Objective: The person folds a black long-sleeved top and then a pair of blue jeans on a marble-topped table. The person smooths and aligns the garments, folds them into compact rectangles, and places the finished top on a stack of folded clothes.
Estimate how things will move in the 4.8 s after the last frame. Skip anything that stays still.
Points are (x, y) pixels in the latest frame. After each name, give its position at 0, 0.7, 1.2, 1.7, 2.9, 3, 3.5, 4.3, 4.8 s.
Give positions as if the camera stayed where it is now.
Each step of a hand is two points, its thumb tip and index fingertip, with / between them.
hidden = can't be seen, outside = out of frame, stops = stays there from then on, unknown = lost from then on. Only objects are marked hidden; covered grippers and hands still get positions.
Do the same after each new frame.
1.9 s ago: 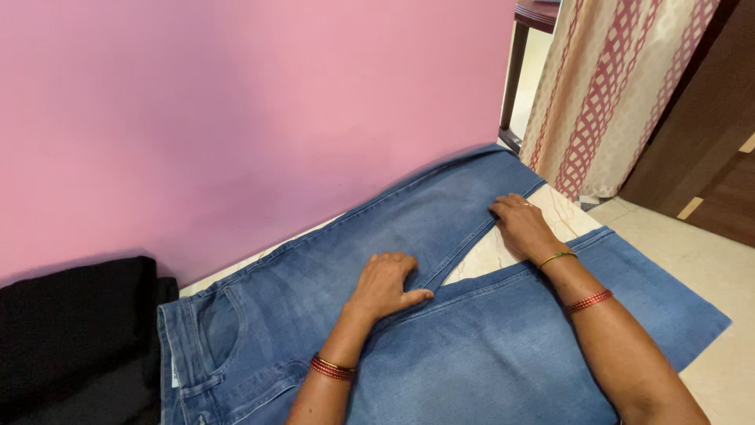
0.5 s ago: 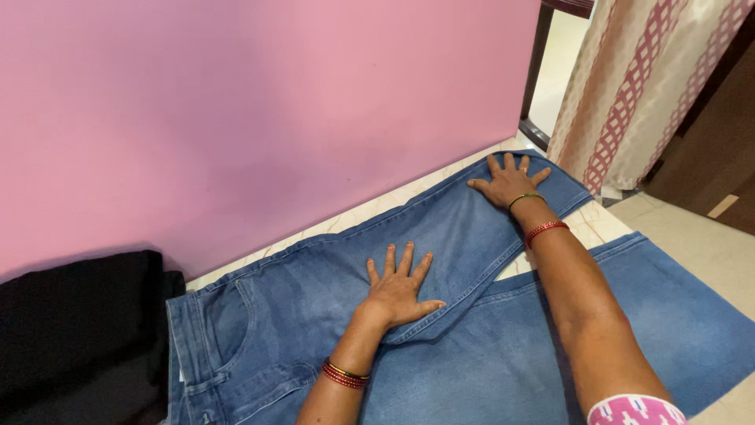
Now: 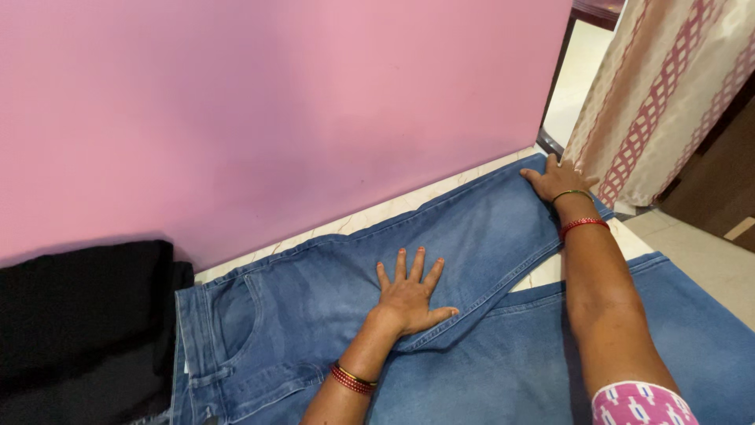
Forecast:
blue jeans: (436, 336) (436, 336) (436, 336) (436, 336) (436, 336) (436, 336) (436, 336) (436, 336) (414, 332)
left hand: (457, 313)/(440, 259) (437, 278)/(419, 237) (314, 308)/(287, 280) (310, 354)/(282, 311) outside/(262, 423) outside outside outside outside
right hand: (524, 171)/(553, 156) (456, 238)/(459, 205) (454, 228)/(459, 196) (490, 274)/(496, 236) (577, 319)/(587, 279) (608, 307)/(624, 282) (573, 372)/(590, 324) outside outside

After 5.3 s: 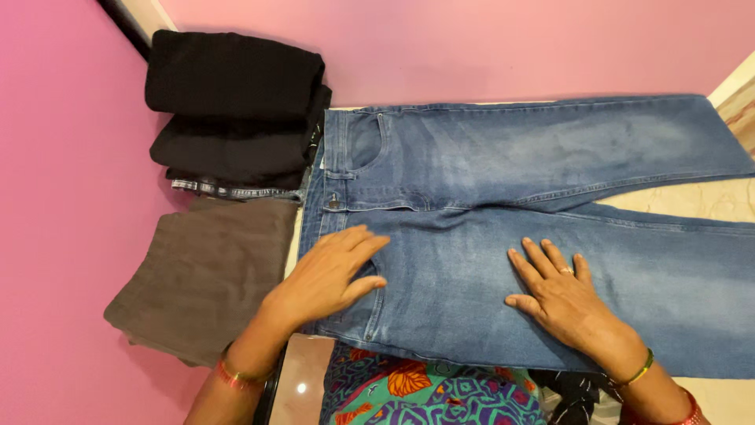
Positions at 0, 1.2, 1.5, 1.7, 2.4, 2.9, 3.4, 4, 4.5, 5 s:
blue jeans: (519, 215) (519, 215) (519, 215) (519, 215) (524, 207) (514, 230) (504, 259) (514, 271) (515, 253) (516, 242)
left hand: (378, 284)/(379, 242) (398, 136)/(382, 92) (386, 131)/(364, 88) (388, 132)/(364, 89) (369, 111)/(365, 102) (360, 180)/(360, 165) (337, 306)/(335, 291) (344, 337)/(338, 306) (354, 285)/(345, 268) (346, 282)/(334, 247)
right hand: (509, 296)/(512, 249) (507, 180)/(521, 157) (519, 135)/(541, 110) (516, 118)/(538, 98) (558, 116)/(571, 107) (632, 210)/(649, 207) (602, 341)/(618, 338) (596, 377)/(617, 359) (585, 339)/(595, 308) (619, 342)/(623, 330)

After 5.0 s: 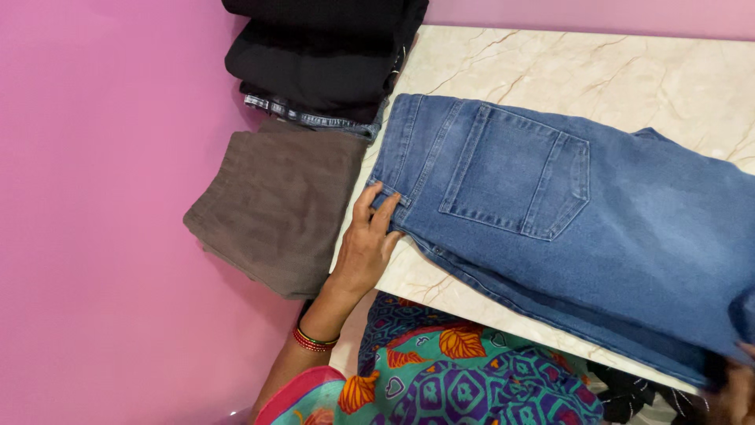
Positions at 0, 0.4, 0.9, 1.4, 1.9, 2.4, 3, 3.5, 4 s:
blue jeans: (608, 224) (600, 236) (637, 256) (614, 238) (657, 256) (637, 252) (610, 233) stops
left hand: (401, 235)/(394, 198) (379, 233)/(378, 214) (446, 277)/(463, 228) (497, 296)/(522, 243) (507, 304)/(529, 247) (485, 246)/(496, 202) (488, 171)/(494, 124) (532, 254)/(550, 193) (531, 254)/(551, 197)
right hand: (706, 357)/(716, 347) (706, 357)/(713, 350) (737, 342)/(745, 312) outside outside outside (736, 200)/outside (663, 241)/(701, 204) outside

